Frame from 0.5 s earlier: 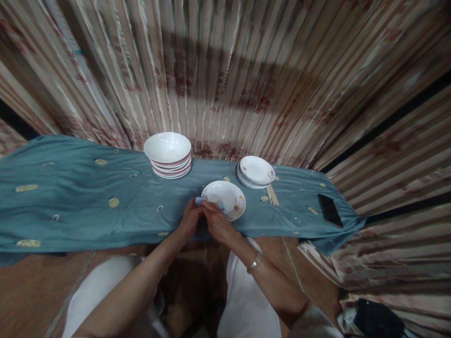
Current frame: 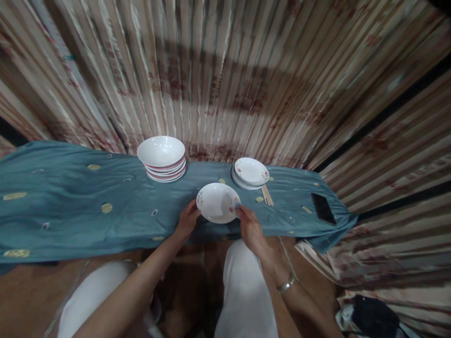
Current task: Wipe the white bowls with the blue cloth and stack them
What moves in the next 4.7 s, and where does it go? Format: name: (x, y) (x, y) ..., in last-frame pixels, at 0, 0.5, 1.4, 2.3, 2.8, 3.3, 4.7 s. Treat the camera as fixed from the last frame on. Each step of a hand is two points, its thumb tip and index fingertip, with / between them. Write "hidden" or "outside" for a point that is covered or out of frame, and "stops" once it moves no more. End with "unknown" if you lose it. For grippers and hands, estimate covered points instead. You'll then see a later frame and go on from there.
white floral shallow dish: (218, 203) (219, 201) (252, 169) stops
blue cloth: (237, 208) (237, 219) (269, 191) (268, 201) (235, 203) (197, 187) (209, 159)
white bowl with flowers outside: (161, 151) (161, 151) (161, 151) (161, 151) (161, 151) (161, 151) (177, 151)
left hand: (203, 210)/(202, 200) (205, 209)/(201, 200) (239, 170)/(238, 165) (239, 172)/(236, 164) (226, 186)/(223, 179) (183, 181)/(176, 168) (172, 173)/(150, 153)
right hand: (243, 221)/(233, 209) (238, 210)/(237, 218) (268, 178)/(265, 182) (268, 186)/(264, 185) (235, 192)/(231, 189) (199, 180)/(194, 173) (201, 158)/(200, 152)

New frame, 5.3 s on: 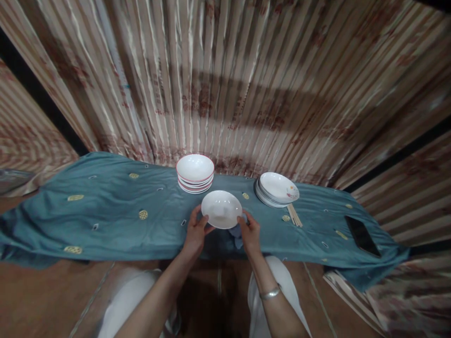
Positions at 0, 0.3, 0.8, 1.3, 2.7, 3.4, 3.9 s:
blue cloth: (237, 234) (238, 234) (228, 206) (230, 205) (216, 209) (219, 216) (227, 195)
left hand: (208, 214)/(204, 207) (209, 217)/(204, 208) (210, 206)/(208, 198) (210, 203)/(209, 198) (211, 201)/(209, 196) (211, 202)/(211, 201) (212, 206)/(209, 202)
right hand: (238, 215)/(237, 209) (243, 216)/(241, 211) (235, 211)/(231, 198) (231, 216)/(226, 217) (218, 213)/(209, 206) (225, 220)/(214, 219) (226, 208)/(217, 199)

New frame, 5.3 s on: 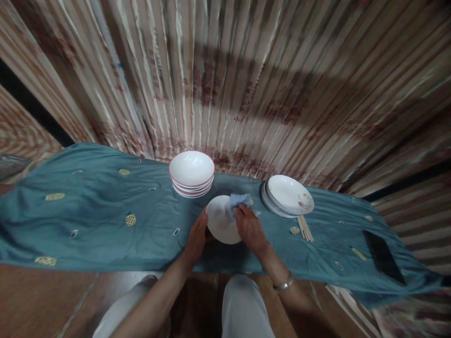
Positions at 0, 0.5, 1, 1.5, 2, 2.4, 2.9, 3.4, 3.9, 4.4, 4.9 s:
blue cloth: (240, 203) (224, 192) (209, 204) (221, 226) (235, 213) (233, 204) (220, 210) (225, 218) (233, 234) (256, 212) (210, 217)
white bowl with flowers outside: (227, 219) (226, 218) (227, 219) (227, 220) (227, 220) (226, 220) (227, 218) (227, 216) (231, 225) (230, 229) (226, 221)
right hand: (238, 216)/(232, 211) (222, 207)/(218, 195) (214, 222)/(204, 214) (230, 236)/(216, 237) (235, 228)/(227, 229) (232, 221)/(224, 216) (217, 226)/(210, 220) (220, 238)/(216, 237) (233, 243)/(232, 244) (265, 222)/(263, 220) (216, 237)/(211, 221)

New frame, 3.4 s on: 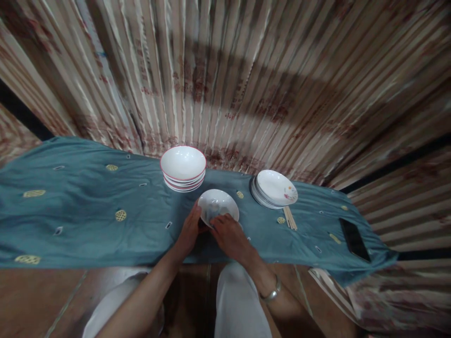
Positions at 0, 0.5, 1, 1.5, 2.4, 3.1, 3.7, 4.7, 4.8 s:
blue cloth: (216, 211) (224, 225) (245, 203) (201, 208) (207, 195) (226, 219) (227, 216) (193, 217) (190, 214)
white bowl with flowers outside: (218, 209) (222, 216) (221, 220) (217, 212) (208, 220) (209, 220) (206, 221) (210, 219) (210, 220)
left hand: (201, 207)/(202, 198) (219, 231)/(223, 217) (219, 223)/(215, 227) (205, 217)/(207, 218) (196, 211)/(204, 210) (193, 209)/(202, 209) (190, 215)/(199, 209) (186, 216)/(196, 211) (184, 216)/(194, 211)
right hand: (212, 229)/(208, 229) (224, 234)/(223, 234) (253, 211)/(251, 210) (207, 227)/(203, 213) (214, 200)/(208, 195) (233, 209)/(225, 205) (223, 236)/(225, 218) (197, 243)/(190, 230) (193, 238)/(187, 228)

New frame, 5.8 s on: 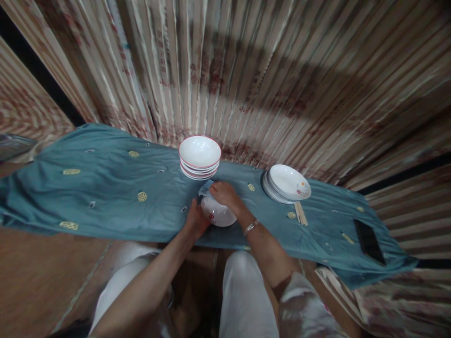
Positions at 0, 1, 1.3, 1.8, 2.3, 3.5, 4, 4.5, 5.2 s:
blue cloth: (206, 189) (230, 195) (239, 197) (230, 211) (209, 201) (207, 191) (223, 193) (226, 203) (230, 220)

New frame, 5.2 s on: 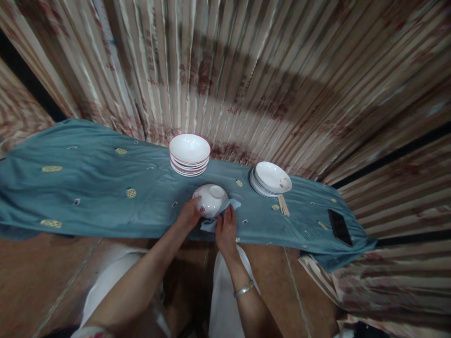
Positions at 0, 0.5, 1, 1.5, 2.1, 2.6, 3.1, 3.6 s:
blue cloth: (220, 214) (215, 223) (219, 192) (226, 222) (238, 237) (246, 245) (279, 251) (292, 251)
white bowl with flowers outside: (210, 201) (211, 201) (207, 200) (221, 190) (230, 200) (242, 209) (269, 215) (278, 217)
left hand: (201, 197)/(206, 192) (209, 200)/(208, 192) (210, 201)/(208, 193) (221, 203)/(218, 192) (225, 220)/(238, 216) (237, 224)/(224, 194) (259, 238)/(252, 205) (267, 244)/(262, 210)
right hand: (221, 217)/(223, 205) (227, 216)/(219, 206) (215, 199)/(209, 191) (235, 206)/(229, 199) (244, 209)/(240, 208) (255, 222)/(249, 223) (285, 226)/(278, 221) (295, 225)/(286, 220)

